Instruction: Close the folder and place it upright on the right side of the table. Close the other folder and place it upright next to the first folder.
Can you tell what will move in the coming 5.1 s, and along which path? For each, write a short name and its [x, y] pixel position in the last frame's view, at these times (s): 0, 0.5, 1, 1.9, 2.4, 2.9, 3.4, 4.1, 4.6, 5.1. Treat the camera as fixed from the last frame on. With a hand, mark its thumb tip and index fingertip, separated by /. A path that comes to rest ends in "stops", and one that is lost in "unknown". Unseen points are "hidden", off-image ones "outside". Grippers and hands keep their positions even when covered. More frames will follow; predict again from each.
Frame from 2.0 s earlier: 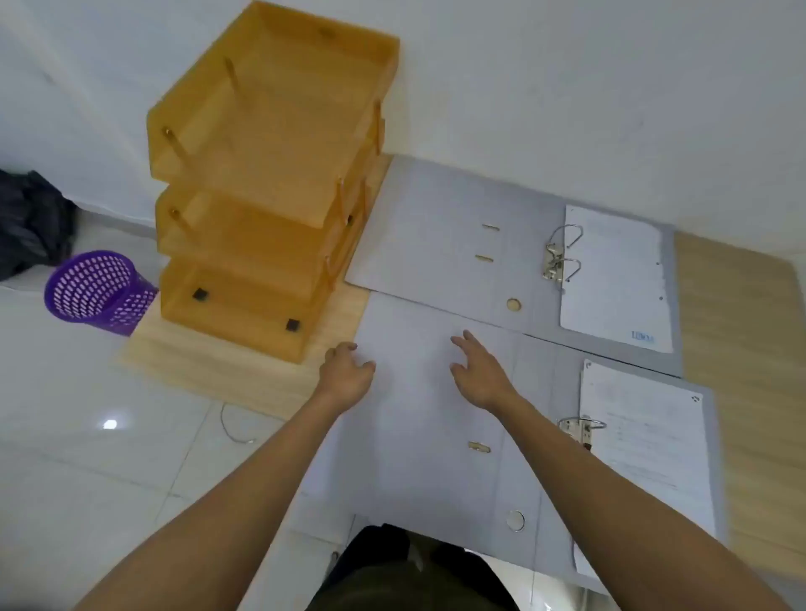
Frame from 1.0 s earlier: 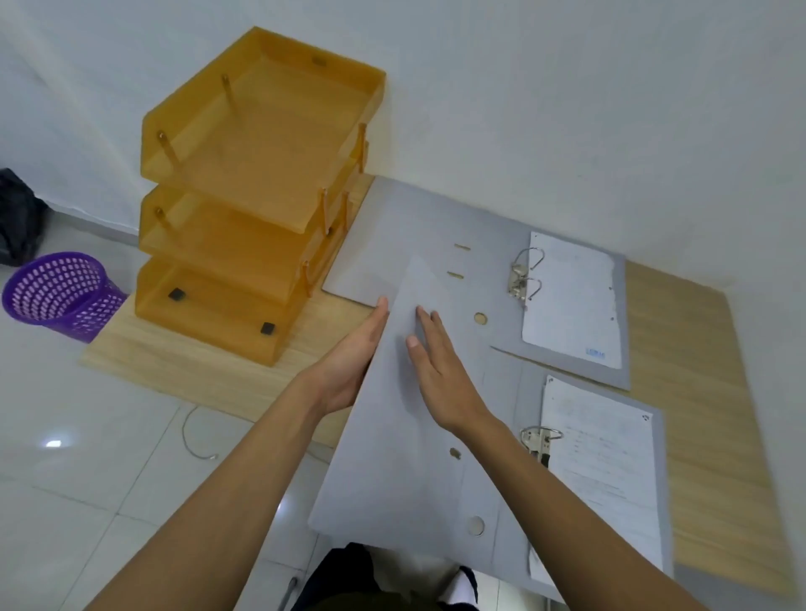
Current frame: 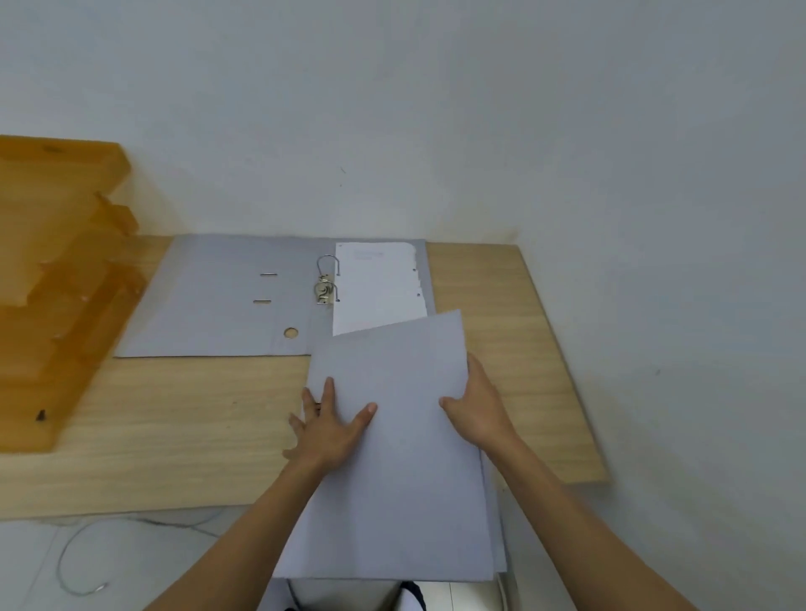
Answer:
grey lever arch folder: [397, 454] [406, 462] [405, 463] [498, 325] [541, 299] [553, 260] [551, 252] [574, 247] stops
left hand: [374, 403]/[328, 377] [383, 438]/[333, 433] [364, 409]/[358, 428] [503, 320]/[497, 263] [551, 330]/[537, 261] [579, 284]/[554, 226] [583, 270]/[556, 219] [529, 283]/[529, 273] [346, 312]/[353, 312] [219, 330]/[226, 332]
right hand: [446, 401]/[457, 354] [427, 468]/[434, 418] [418, 434]/[437, 412] [495, 258]/[522, 227] [564, 304]/[580, 272] [587, 291]/[602, 276] [591, 300]/[603, 262] [546, 292]/[549, 277] [407, 316]/[405, 304] [270, 331]/[269, 321]

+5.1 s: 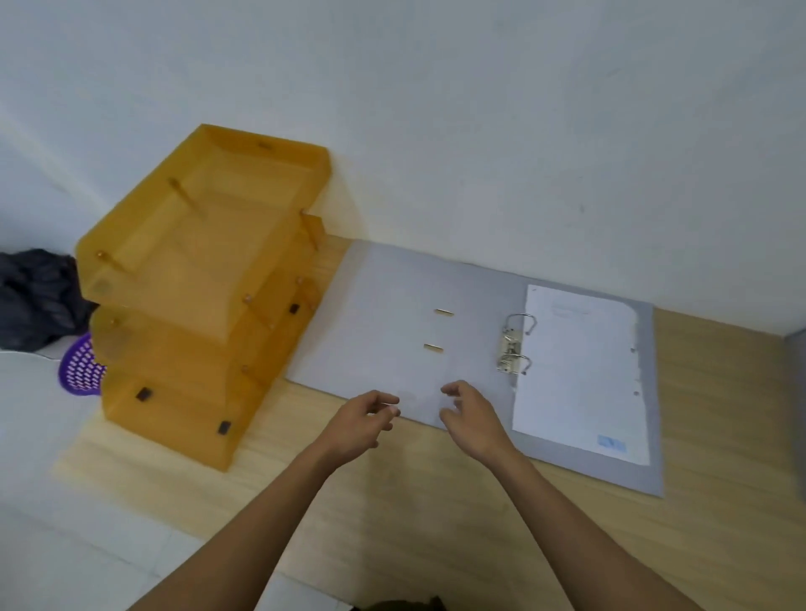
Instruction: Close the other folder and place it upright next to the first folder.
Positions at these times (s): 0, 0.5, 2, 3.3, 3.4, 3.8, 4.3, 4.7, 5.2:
grey lever arch folder: [485, 359] [489, 367] [525, 414] [552, 433] [552, 433] [572, 446] [613, 437] [700, 390] [792, 425]
left hand: [395, 405]/[398, 401] [346, 397]/[342, 379] [443, 324]/[462, 312] [555, 474]/[502, 413] [553, 475]/[505, 413] [521, 420]/[532, 440] [673, 441]/[658, 420] outside/[787, 419] outside
right hand: [445, 411]/[443, 390] [413, 403]/[419, 372] [438, 358]/[443, 321] [568, 467]/[579, 423] [568, 471]/[577, 426] [583, 441]/[593, 416] [679, 412]/[670, 383] outside outside

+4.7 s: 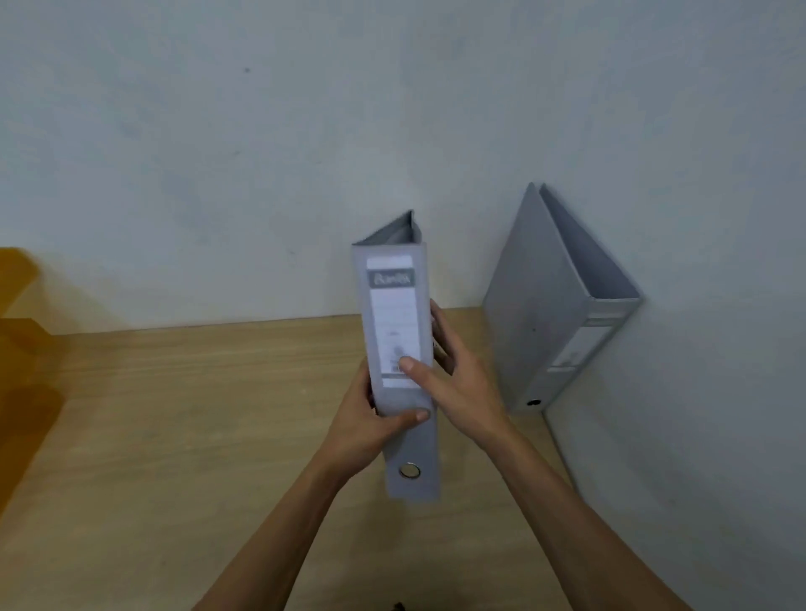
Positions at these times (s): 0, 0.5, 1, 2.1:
grey lever arch folder: [398, 359] [479, 365] [535, 381] [526, 303]
left hand: [422, 413]/[399, 355] [480, 435]/[468, 386] [531, 455]/[501, 377] [523, 366]/[506, 313]
right hand: [398, 361]/[426, 303] [489, 412]/[505, 357] [547, 436]/[556, 392] [543, 350]/[549, 358]

